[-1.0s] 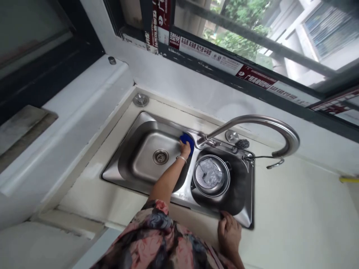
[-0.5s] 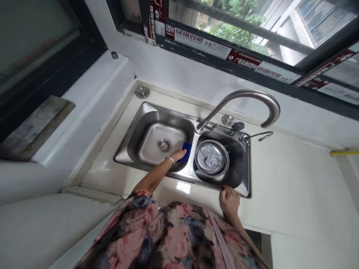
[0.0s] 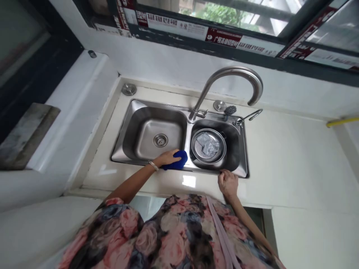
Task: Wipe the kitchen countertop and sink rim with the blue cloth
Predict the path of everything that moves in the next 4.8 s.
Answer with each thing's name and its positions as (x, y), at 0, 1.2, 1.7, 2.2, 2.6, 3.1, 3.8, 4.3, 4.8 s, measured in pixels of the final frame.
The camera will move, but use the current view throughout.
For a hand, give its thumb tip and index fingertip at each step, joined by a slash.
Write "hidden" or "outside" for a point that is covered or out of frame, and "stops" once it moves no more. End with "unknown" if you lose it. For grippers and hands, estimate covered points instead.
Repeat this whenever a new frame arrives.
blue cloth: hidden (188, 136) (181, 161) (186, 140) (188, 131) (183, 161) (115, 155) (126, 122) (130, 107)

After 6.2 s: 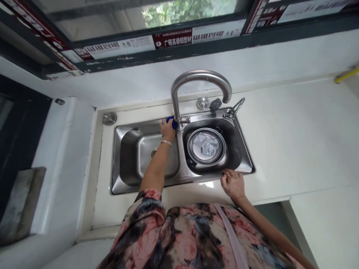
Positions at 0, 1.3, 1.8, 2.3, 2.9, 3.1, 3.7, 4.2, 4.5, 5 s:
blue cloth: (172, 123) (193, 127) (188, 126) (157, 137) (181, 130) (182, 129) (181, 132) (183, 130) (175, 152) (184, 174)
left hand: (171, 128)/(173, 120) (192, 121)/(191, 121) (187, 123)/(189, 122) (162, 133)/(162, 131) (186, 136)/(182, 125) (183, 139)/(183, 127) (189, 135)/(185, 125) (187, 138)/(183, 126) (178, 157)/(175, 148) (185, 181)/(184, 170)

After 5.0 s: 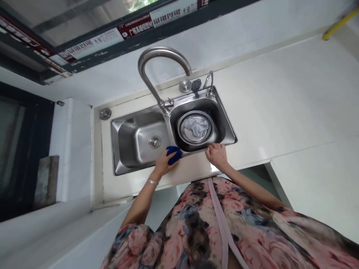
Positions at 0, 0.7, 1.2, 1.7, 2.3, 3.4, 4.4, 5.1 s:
blue cloth: (174, 154) (189, 151) (191, 149) (204, 144) (213, 144) (266, 134) (232, 94) (238, 88)
left hand: (175, 160)/(174, 151) (196, 146)/(193, 150) (195, 142)/(195, 146) (199, 140)/(203, 137) (199, 141)/(199, 133) (188, 150)/(190, 149) (173, 164)/(164, 161) (171, 164)/(163, 161)

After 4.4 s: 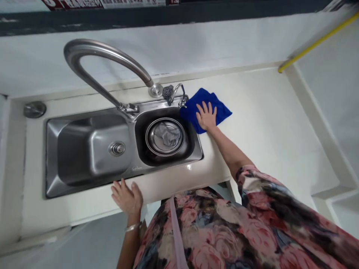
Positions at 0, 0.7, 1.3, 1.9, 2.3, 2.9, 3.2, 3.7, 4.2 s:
blue cloth: (205, 109) (210, 105) (219, 156) (172, 176) (154, 179) (219, 162) (268, 155) (250, 185) (233, 131)
right hand: (196, 114)/(197, 105) (204, 112)/(206, 102) (218, 167)/(213, 155) (170, 186)/(162, 175) (154, 193)/(146, 183) (227, 174)/(220, 163) (264, 166)/(266, 156) (242, 194)/(242, 190) (225, 134)/(227, 131)

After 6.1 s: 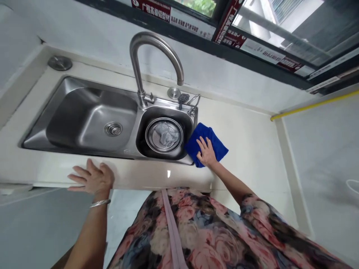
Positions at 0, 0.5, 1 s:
blue cloth: (205, 145) (206, 116) (205, 114)
right hand: (199, 153)/(197, 141) (199, 119)/(196, 113) (198, 116)/(196, 112)

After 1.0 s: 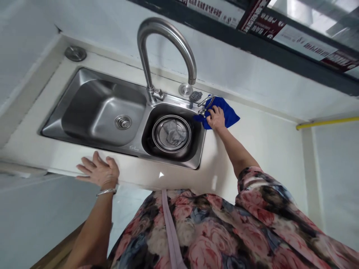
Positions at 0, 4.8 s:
blue cloth: (218, 114) (265, 180)
right hand: (209, 116)/(207, 111) (260, 180)/(267, 175)

